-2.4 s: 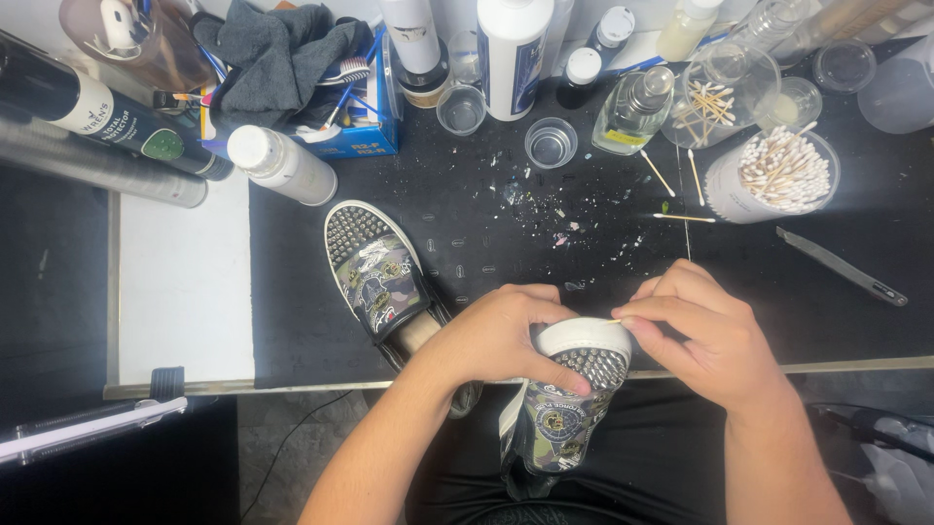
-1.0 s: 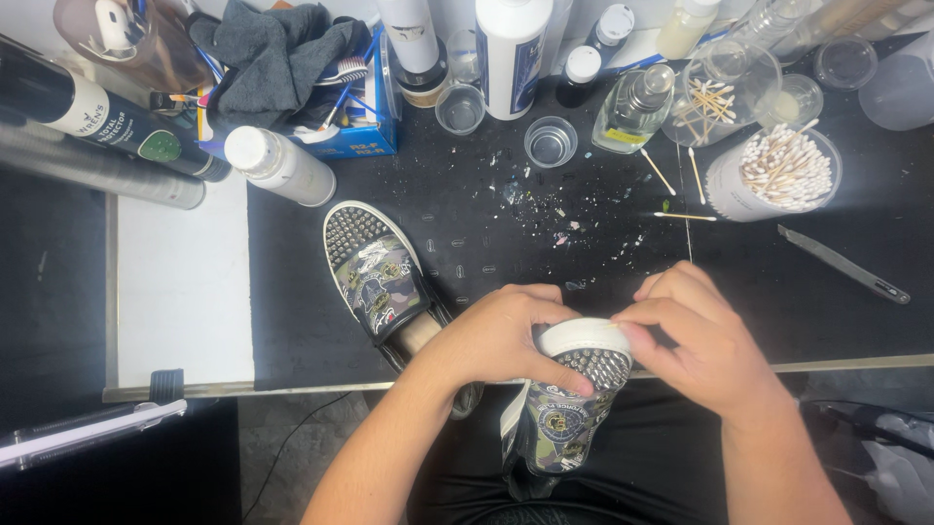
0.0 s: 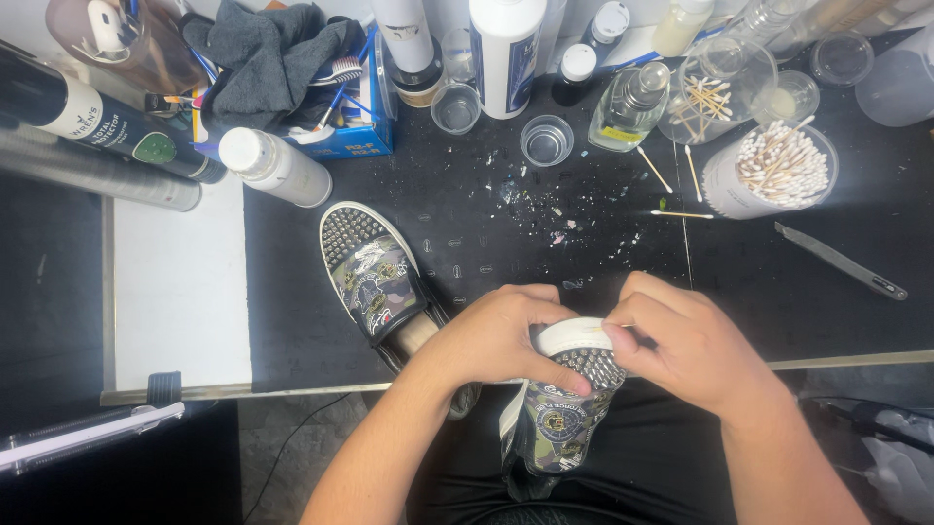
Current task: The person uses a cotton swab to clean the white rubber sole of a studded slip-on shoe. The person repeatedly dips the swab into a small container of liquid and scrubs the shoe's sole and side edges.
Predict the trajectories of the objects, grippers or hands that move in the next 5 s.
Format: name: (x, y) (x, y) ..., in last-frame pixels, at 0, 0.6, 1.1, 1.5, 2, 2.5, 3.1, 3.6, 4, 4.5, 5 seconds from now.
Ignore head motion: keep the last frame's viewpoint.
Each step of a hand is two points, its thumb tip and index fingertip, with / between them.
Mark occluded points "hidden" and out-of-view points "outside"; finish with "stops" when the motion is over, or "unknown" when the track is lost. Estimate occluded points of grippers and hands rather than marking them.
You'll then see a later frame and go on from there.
studded camouflage slip-on shoe: (562, 405) (561, 407) (559, 406) (559, 405) (552, 405) (557, 407) (587, 388) (575, 402) (562, 408) (551, 404) (549, 402)
wooden cotton swab: (610, 324) (613, 325) (603, 322) (624, 266) (614, 262) (623, 254) (637, 271) (634, 297) (639, 274) (602, 301) (601, 310)
left hand: (580, 398)/(590, 340) (578, 399)/(589, 341) (578, 400)/(585, 344) (582, 389)/(602, 316) (572, 329)/(591, 317) (524, 298)/(522, 311) (665, 403)/(609, 304) (647, 412)/(597, 309) (613, 382)/(579, 313) (599, 387)/(572, 314) (597, 387)/(576, 315)
right hand: (611, 339)/(620, 327) (608, 343)/(621, 332) (612, 332)/(619, 324) (637, 268)/(623, 281) (628, 269)/(617, 278) (624, 265)/(628, 259) (641, 280)/(637, 280) (641, 315)/(635, 309) (639, 279)/(633, 270) (600, 310)/(594, 302) (594, 328)/(600, 315)

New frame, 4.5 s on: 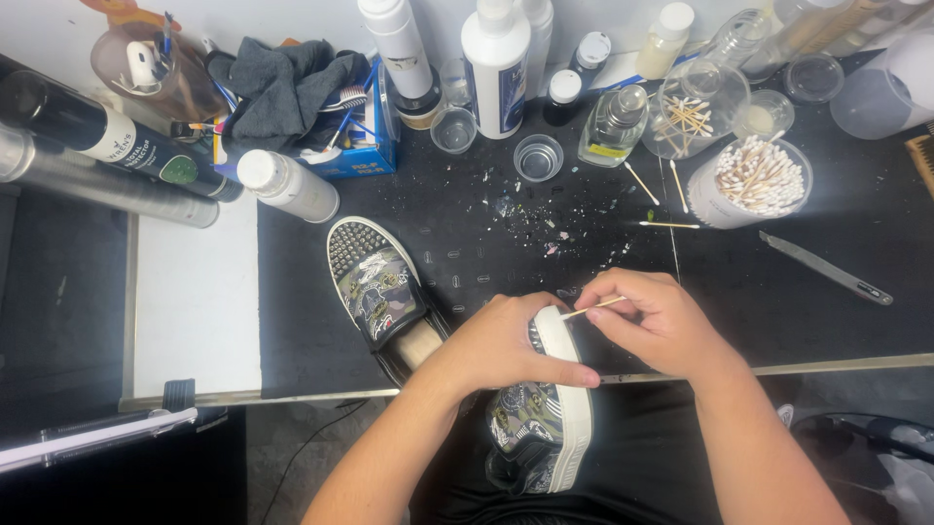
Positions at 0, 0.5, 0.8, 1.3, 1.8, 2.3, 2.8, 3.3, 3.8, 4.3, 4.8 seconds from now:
wooden cotton swab: (593, 308) (594, 316) (585, 339) (595, 341) (593, 339) (599, 330) (594, 310) (596, 333) (593, 331) stops
right hand: (591, 316)/(585, 308) (584, 332)/(590, 320) (581, 343)/(589, 329) (581, 343)/(592, 332) (581, 346)/(593, 335) (590, 337)/(597, 326) (590, 326)/(598, 318) (583, 339)/(592, 333) (580, 346)/(592, 337) (582, 342)/(594, 333) (583, 349)/(598, 339)

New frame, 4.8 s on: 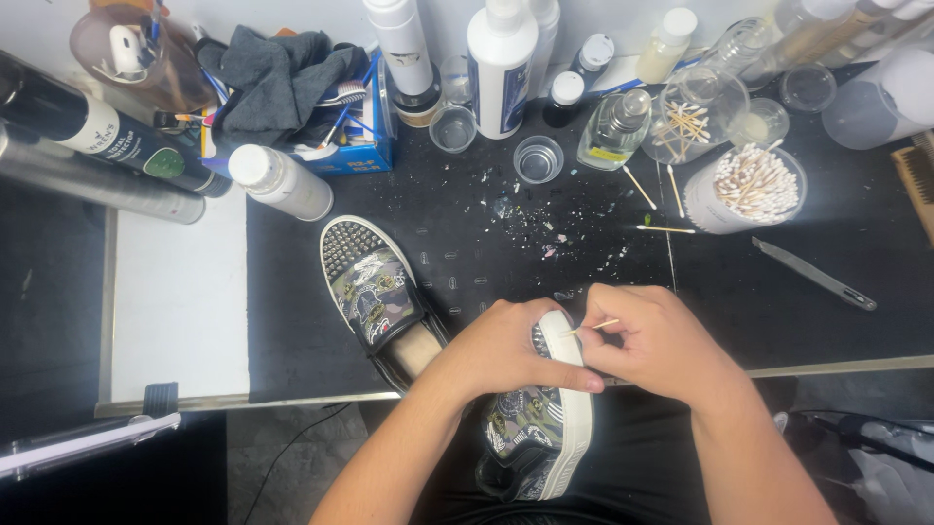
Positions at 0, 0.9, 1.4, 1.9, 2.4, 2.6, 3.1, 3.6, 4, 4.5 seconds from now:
wooden cotton swab: (594, 327) (753, 89) (721, 131) stops
wooden cotton swab: (639, 187) (639, 187) (632, 179) (585, 199) (544, 165) (547, 163) (554, 161) (608, 288) (594, 315) (592, 331)
right hand: (584, 352)/(599, 342) (736, 129)/(768, 100) (629, 192)/(648, 188) (590, 218)/(604, 209) (548, 166)/(559, 165) (548, 166)/(559, 165) (556, 163)/(566, 162) (624, 290)/(604, 272) (595, 328)/(583, 320) (583, 345)/(579, 331)

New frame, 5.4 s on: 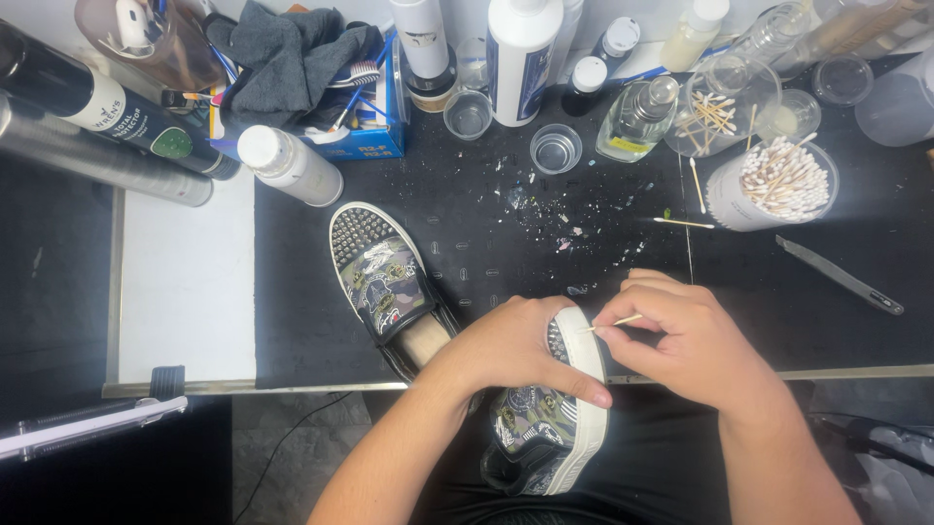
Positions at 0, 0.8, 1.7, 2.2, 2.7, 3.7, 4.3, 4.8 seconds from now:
wooden cotton swab: (614, 324) (600, 335) (594, 320) (599, 318) (597, 313) (603, 301) stops
right hand: (608, 340)/(606, 326) (604, 344)/(606, 330) (605, 329)/(592, 319) (600, 334)/(590, 327) stops

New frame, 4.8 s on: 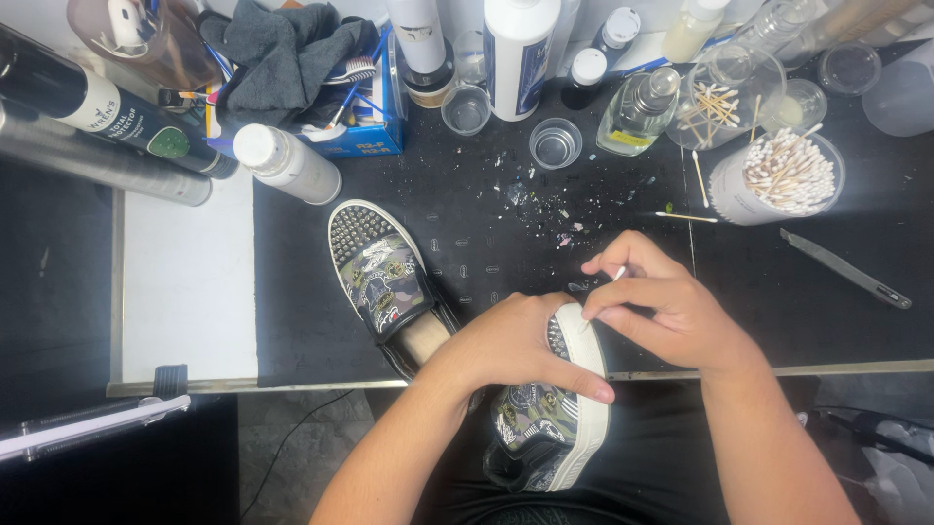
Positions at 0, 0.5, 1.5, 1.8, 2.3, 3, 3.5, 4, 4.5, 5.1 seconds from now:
wooden cotton swab: (603, 295) (603, 303) (599, 309) (607, 297) (632, 283) (617, 309) (624, 318) (630, 342) (632, 325) (616, 303)
left hand: (600, 400)/(577, 332) (601, 400)/(575, 331) (599, 399)/(574, 333) (600, 400)/(574, 333) (599, 402)/(575, 319) (597, 398)/(575, 323) (599, 400)/(590, 321) (608, 394)/(567, 324) (602, 375)/(570, 330) (598, 373)/(574, 334)
right hand: (598, 326)/(587, 322) (600, 329)/(589, 324) (601, 333)/(590, 327) (600, 324)/(589, 319) (635, 286)/(627, 281) (612, 322)/(611, 315) (622, 330)/(618, 315) (621, 351)/(621, 334) (625, 330)/(613, 319) (605, 310)/(598, 307)

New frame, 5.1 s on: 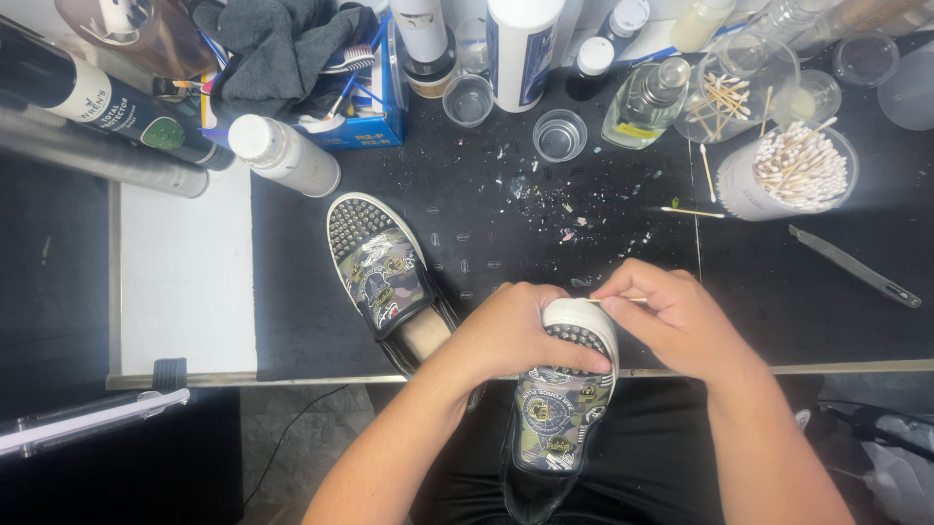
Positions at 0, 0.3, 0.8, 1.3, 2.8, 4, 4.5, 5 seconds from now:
studded camouflage slip-on shoe: (562, 403) (561, 399) (559, 401) (562, 402) (563, 399) (564, 370) (571, 373) (555, 381)
wooden cotton swab: (619, 300) (615, 292) (608, 292) (604, 289) (600, 153) (626, 154) (603, 256) (603, 281)
left hand: (601, 372)/(576, 331) (607, 362)/(569, 330) (604, 366)/(568, 331) (606, 368)/(567, 333) (602, 358)/(574, 328) (596, 350)/(583, 326) (600, 342)/(591, 320) (581, 346)/(578, 321)
right hand: (608, 307)/(601, 305) (608, 297)/(602, 297) (597, 298)/(592, 296) (593, 300)/(590, 298) (589, 156)/(594, 155) (615, 162)/(616, 148) (603, 263)/(601, 257) (596, 291)/(593, 283)

